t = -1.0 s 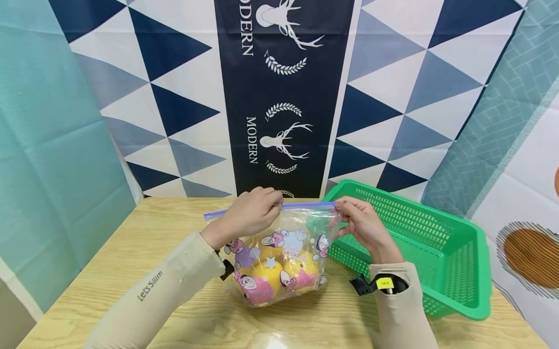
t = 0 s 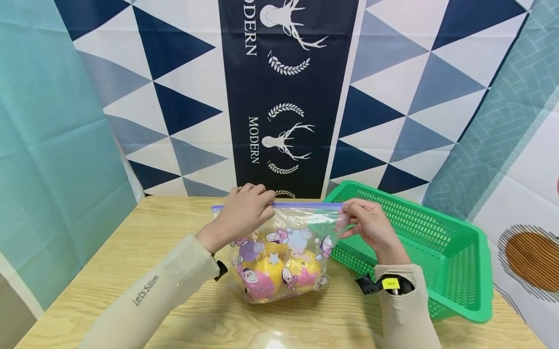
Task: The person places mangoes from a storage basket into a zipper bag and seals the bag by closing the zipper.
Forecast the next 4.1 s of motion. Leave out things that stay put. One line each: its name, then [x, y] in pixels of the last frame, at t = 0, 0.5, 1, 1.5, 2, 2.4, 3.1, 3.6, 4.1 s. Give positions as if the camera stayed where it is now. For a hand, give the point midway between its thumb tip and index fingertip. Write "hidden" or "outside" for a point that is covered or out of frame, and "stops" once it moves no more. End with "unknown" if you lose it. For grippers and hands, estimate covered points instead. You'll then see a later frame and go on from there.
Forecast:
left hand: [282, 204] [276, 205] [262, 207] [252, 207] [242, 207] [238, 209] [236, 207] [231, 204] [225, 212]

